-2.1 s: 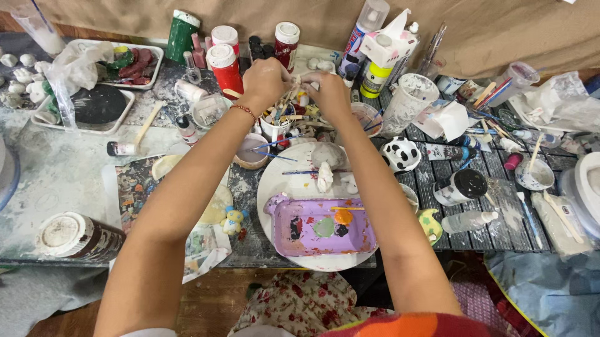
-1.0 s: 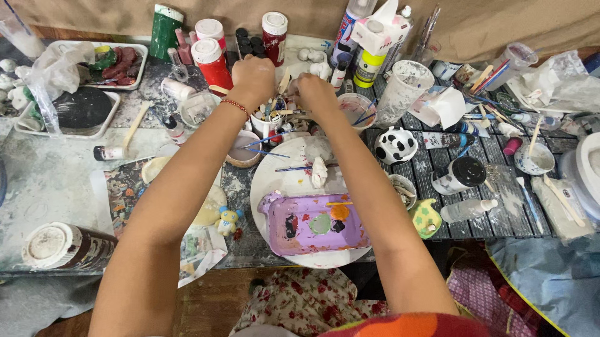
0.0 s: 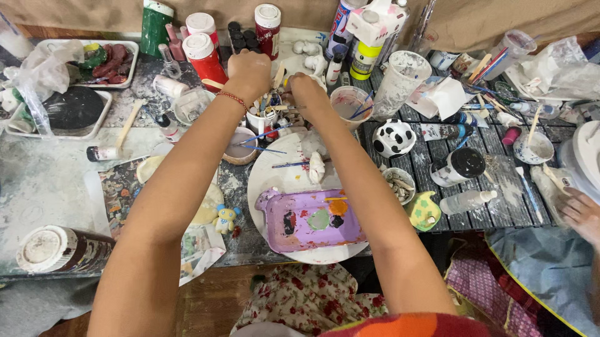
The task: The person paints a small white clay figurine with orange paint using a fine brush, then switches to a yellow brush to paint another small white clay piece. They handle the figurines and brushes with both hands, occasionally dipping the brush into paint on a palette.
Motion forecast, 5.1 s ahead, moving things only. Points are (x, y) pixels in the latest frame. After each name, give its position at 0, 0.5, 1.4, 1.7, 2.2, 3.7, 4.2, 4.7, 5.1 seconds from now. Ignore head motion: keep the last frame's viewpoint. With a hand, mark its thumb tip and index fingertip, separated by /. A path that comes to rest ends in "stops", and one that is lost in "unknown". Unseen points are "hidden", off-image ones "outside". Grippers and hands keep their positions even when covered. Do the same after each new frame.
yellow paintbrush: (337, 198) (337, 198) (337, 198) (337, 198) (337, 198) (351, 195) (368, 163) (243, 155) (248, 153)
left hand: (264, 78)/(263, 71) (264, 76)/(263, 70) (280, 67)/(279, 65) (278, 62)/(274, 56) (263, 85)/(257, 83) (297, 188)/(308, 181) (275, 152)/(282, 142) (228, 114)/(231, 114) (235, 119)/(237, 117)
right hand: (283, 98)/(284, 87) (284, 99)/(285, 90) (283, 81)/(279, 66) (288, 60)/(285, 51) (285, 72)/(284, 52) (374, 210)/(365, 188) (380, 181)/(381, 170) (263, 147)/(264, 146) (263, 150)/(265, 145)

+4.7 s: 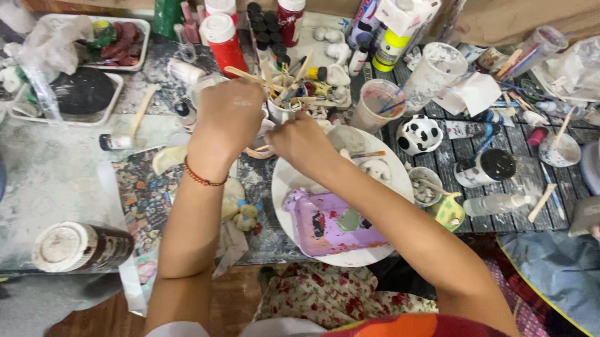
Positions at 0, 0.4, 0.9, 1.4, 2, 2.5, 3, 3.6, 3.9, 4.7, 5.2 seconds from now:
yellow paintbrush: (262, 148) (267, 146) (342, 138) (397, 182) (396, 187) (404, 195) (402, 205) (401, 208) (403, 207) (405, 196) (342, 148)
small white clay figurine: (341, 164) (341, 164) (341, 164) (342, 167) (368, 187) (374, 193) (368, 203) (368, 201) (368, 197) (373, 190) (285, 116)
left hand: (249, 104)/(252, 104) (255, 109)/(257, 107) (288, 129)/(291, 129) (337, 159)/(337, 155) (369, 168)/(376, 166) (374, 177)/(383, 175) (374, 178)/(382, 179) (373, 178)/(382, 178) (374, 177)/(381, 177) (369, 175)/(388, 161) (276, 102)/(289, 76)
right hand: (282, 140)/(282, 139) (280, 142)/(282, 137) (359, 147)/(360, 137) (425, 199)/(423, 186) (422, 198)/(424, 188) (435, 209)/(442, 200) (433, 224)/(441, 217) (439, 226)/(443, 223) (440, 223)/(444, 217) (442, 213)/(442, 207) (367, 160)/(369, 151)

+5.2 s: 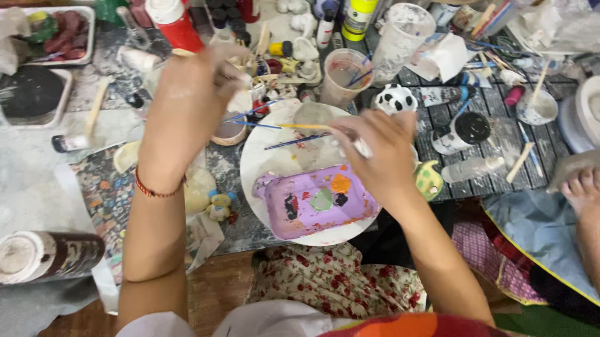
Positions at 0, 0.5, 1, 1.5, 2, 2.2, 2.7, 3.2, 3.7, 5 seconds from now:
yellow paintbrush: (311, 126) (248, 125) (358, 160) (358, 168) (368, 169) (361, 170) (365, 171) (369, 166) (361, 164) (382, 164)
small white clay figurine: (240, 98) (229, 104) (313, 161) (317, 171) (315, 168) (317, 176) (327, 162) (326, 160) (319, 143) (351, 142)
left hand: (233, 84)/(242, 54) (226, 77)/(224, 43) (310, 143)/(336, 93) (316, 155)/(340, 108) (314, 157)/(334, 107) (319, 160)/(338, 110) (330, 151)/(336, 103) (333, 147)/(312, 102) (315, 126)/(302, 95) (323, 147)/(358, 107)
right hand: (337, 137)/(339, 127) (265, 121)/(266, 115) (383, 172)/(388, 165) (387, 177)/(390, 173) (396, 175)/(399, 173) (388, 177)/(391, 173) (388, 185)/(395, 183) (391, 175)/(394, 180) (386, 175)/(391, 173) (400, 170)/(403, 172)

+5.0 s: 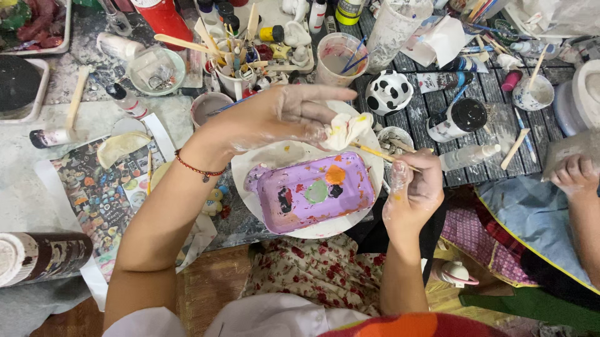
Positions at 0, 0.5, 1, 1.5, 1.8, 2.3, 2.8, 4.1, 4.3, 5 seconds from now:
yellow paintbrush: (378, 154) (377, 157) (256, 117) (248, 106) (309, 111) (331, 110) (384, 107) (366, 136) (363, 135) (337, 114)
small white clay figurine: (346, 131) (341, 133) (203, 47) (239, 71) (277, 87) (298, 104) (307, 88) (300, 80) (298, 85) (280, 106)
left hand: (317, 137)/(353, 94) (313, 160)/(360, 106) (215, 66)/(201, 41) (227, 74)/(235, 49) (264, 93)/(276, 72) (291, 118)/(297, 89) (307, 94)/(298, 84) (295, 82)/(294, 66) (294, 83)/(300, 71) (269, 93)/(273, 86)
right hand: (397, 160)/(400, 162) (393, 165)/(398, 165) (281, 121)/(285, 116) (278, 103)/(280, 97) (344, 111)/(346, 104) (364, 122)/(366, 115) (413, 126)/(416, 122) (391, 151)/(391, 143) (386, 151)/(385, 141) (366, 130)/(367, 120)

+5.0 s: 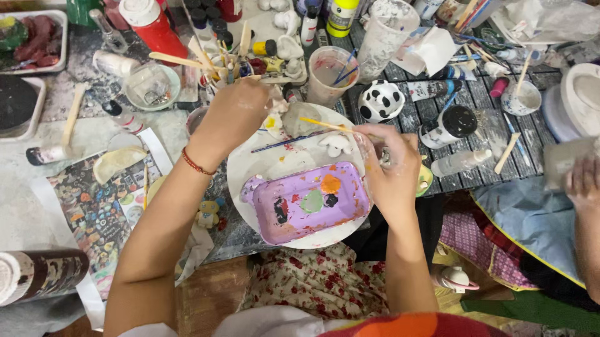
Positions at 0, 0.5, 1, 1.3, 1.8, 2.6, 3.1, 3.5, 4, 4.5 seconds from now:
yellow paintbrush: (330, 125) (253, 130) (275, 155) stops
small white clay figurine: (275, 117) (269, 110) (277, 102) (278, 98) (269, 100) (269, 100) (269, 100) (269, 100) hidden hidden
lump of gray clay: (302, 120) (301, 120) (300, 120) (299, 118) (330, 121) (435, 221) (428, 242) (430, 252) (406, 239) (396, 229)
small clear spray bottle: (459, 162) (459, 162) (459, 162) (459, 162) (459, 162) (459, 162) (459, 162) (459, 162) (459, 162) (475, 209)
left hand: (263, 105)/(267, 98) (242, 119)/(249, 109) (270, 126)/(265, 123) (273, 117)/(271, 115) (314, 100)/(319, 87) (445, 197)/(435, 198) (422, 207)/(421, 229) (428, 224)/(446, 239) (408, 208)/(414, 231) (396, 200)/(401, 217)
right hand: (359, 140)/(359, 130) (276, 133)/(281, 130) (314, 127)/(320, 98) (296, 138)/(306, 99) (322, 149)/(344, 97) (458, 207)/(446, 217) (486, 246)/(453, 240) (492, 253)/(500, 214) (484, 213)/(486, 201) (456, 208)/(484, 200)

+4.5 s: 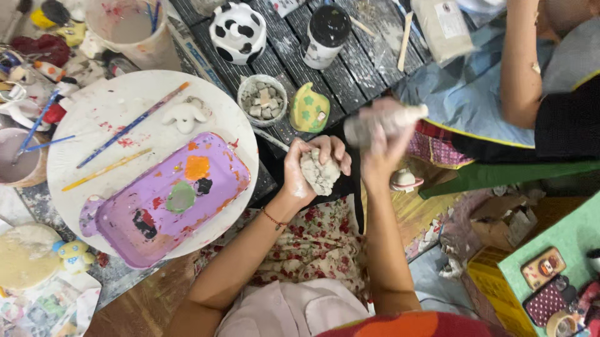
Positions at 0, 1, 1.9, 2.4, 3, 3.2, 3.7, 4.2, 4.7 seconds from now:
lump of gray clay: (320, 171) (311, 168) (324, 144) (316, 126) (312, 138) (314, 138) (299, 139) (316, 135) (344, 143)
small clear spray bottle: (382, 123) (364, 210) (386, 179) (383, 173) (370, 179) (369, 179) (369, 145) (352, 79) (353, 77)
left hand: (308, 143)/(318, 159) (295, 143)/(308, 155) (301, 115)/(320, 131) (290, 95)/(308, 114) (292, 115)/(311, 127) (295, 117)/(312, 127) (271, 107)/(291, 128) (288, 101)/(300, 121) (306, 116)/(328, 123)
right hand: (372, 124)/(398, 105) (345, 203)/(359, 192) (369, 168)/(386, 161) (366, 158)/(377, 154) (349, 164)/(364, 158) (350, 165)/(363, 160) (350, 139)/(388, 131) (342, 89)/(382, 63) (350, 160)/(364, 128)

